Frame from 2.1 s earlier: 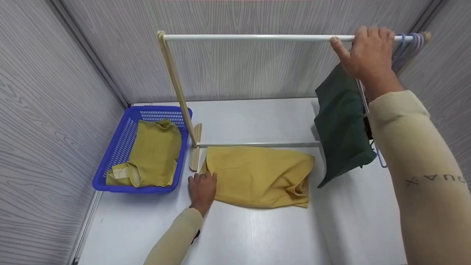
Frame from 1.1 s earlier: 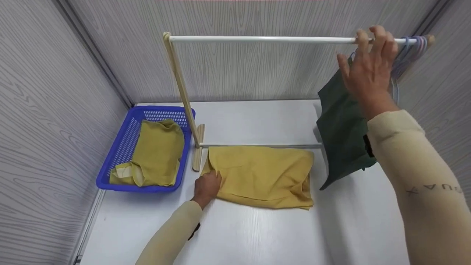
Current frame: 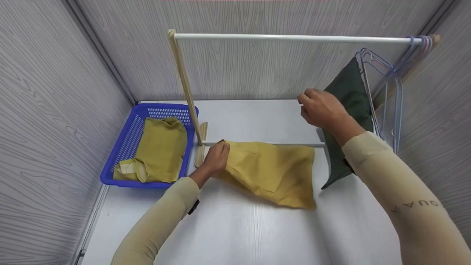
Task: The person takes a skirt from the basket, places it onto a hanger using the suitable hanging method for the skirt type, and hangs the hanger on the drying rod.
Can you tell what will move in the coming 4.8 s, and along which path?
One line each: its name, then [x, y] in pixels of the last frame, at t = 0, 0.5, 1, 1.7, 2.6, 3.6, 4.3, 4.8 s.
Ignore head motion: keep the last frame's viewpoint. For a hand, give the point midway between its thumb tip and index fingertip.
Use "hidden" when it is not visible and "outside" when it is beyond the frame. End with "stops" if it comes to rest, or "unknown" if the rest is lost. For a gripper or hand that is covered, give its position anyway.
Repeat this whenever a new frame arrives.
left hand: [224, 144] [229, 142] [233, 136] [232, 131] [245, 140] [248, 142] [241, 141] [233, 140]
right hand: [298, 101] [279, 121] [255, 151] [249, 151] [257, 140] [261, 139] [270, 135] [272, 133]

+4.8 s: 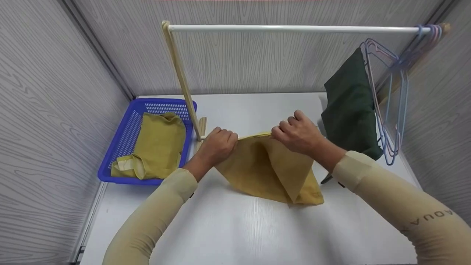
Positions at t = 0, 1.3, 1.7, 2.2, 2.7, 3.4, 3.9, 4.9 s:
mustard yellow skirt: [269, 166] [271, 166] [267, 167] [268, 167] [266, 161] [268, 165] [267, 176] [271, 173]
left hand: [232, 135] [226, 134] [221, 137] [221, 140] [216, 127] [242, 131] [256, 135] [251, 139]
right hand: [272, 129] [279, 125] [284, 127] [290, 130] [295, 126] [300, 128] [261, 134] [262, 130]

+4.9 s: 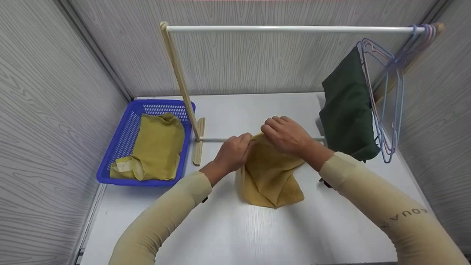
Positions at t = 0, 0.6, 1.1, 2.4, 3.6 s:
mustard yellow skirt: [270, 172] [271, 171] [274, 167] [268, 160] [276, 157]
left hand: [249, 139] [247, 141] [238, 142] [219, 146] [195, 142]
right hand: [261, 129] [263, 128] [268, 122] [288, 110] [316, 106]

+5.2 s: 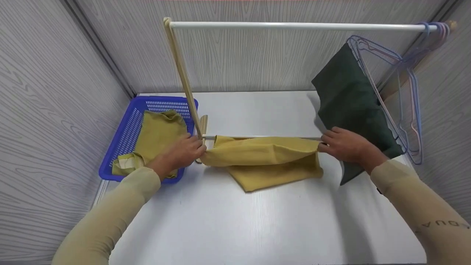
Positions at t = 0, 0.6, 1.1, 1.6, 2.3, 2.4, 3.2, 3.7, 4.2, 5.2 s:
mustard yellow skirt: [266, 160] [264, 144] [263, 149] [263, 149] [263, 147] [263, 147] [257, 146] [256, 149] [256, 153] [257, 157]
left hand: [201, 148] [210, 105] [223, 140] [239, 167] [241, 174] [239, 172] [218, 163] [216, 180] [224, 188] [222, 186]
right hand: [320, 146] [317, 118] [305, 144] [294, 160] [280, 171] [280, 171] [292, 162] [302, 165] [290, 180] [288, 183]

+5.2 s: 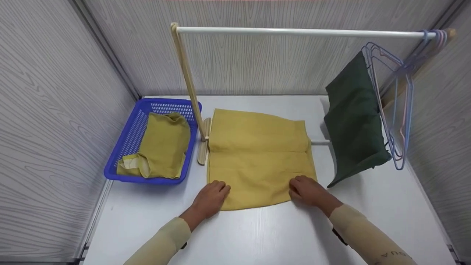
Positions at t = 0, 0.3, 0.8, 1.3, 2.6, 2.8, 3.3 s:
left hand: [224, 188] [224, 187] [227, 174] [227, 174] [187, 143] [188, 144] unknown
right hand: [290, 187] [289, 187] [289, 184] [288, 181] [316, 130] [335, 112] unknown

